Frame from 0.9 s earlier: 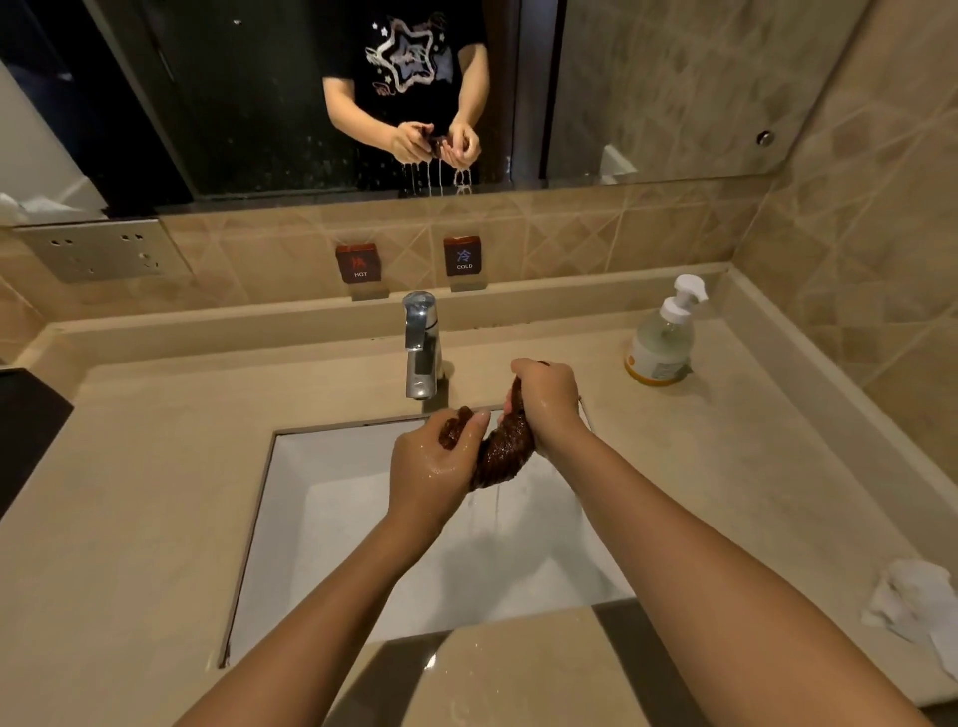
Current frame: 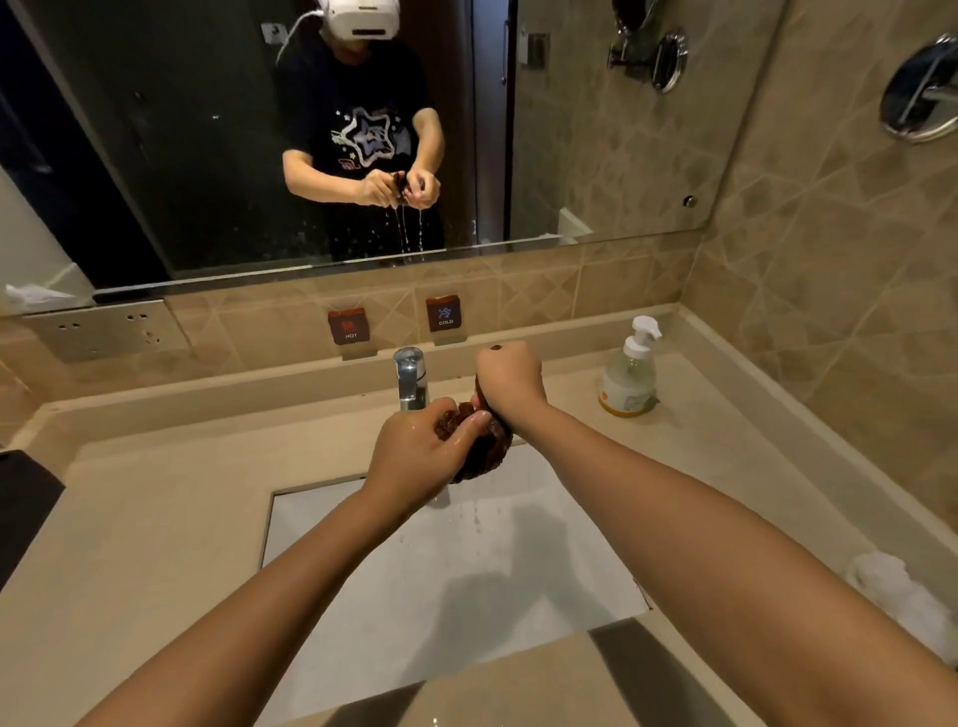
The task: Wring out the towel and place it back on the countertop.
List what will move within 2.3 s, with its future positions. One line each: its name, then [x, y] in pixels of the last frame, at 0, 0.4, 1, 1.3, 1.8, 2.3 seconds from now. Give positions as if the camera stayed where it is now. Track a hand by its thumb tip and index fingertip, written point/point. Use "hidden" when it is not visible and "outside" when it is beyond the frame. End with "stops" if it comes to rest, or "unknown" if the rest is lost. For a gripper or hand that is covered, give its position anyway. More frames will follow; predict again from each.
brown wet towel: [482, 442] [486, 419] [496, 425] [509, 439] [523, 443] [571, 428]
left hand: [486, 410]/[463, 426] [485, 384]/[471, 387] [474, 404]/[477, 426] [502, 465]/[522, 463] [556, 459]/[545, 473] [591, 449]/[585, 432]
right hand: [494, 366]/[480, 377] [493, 331]/[481, 349] [486, 362]/[492, 345] [495, 328]/[499, 341] [497, 330]/[502, 360] [597, 367]/[581, 383]

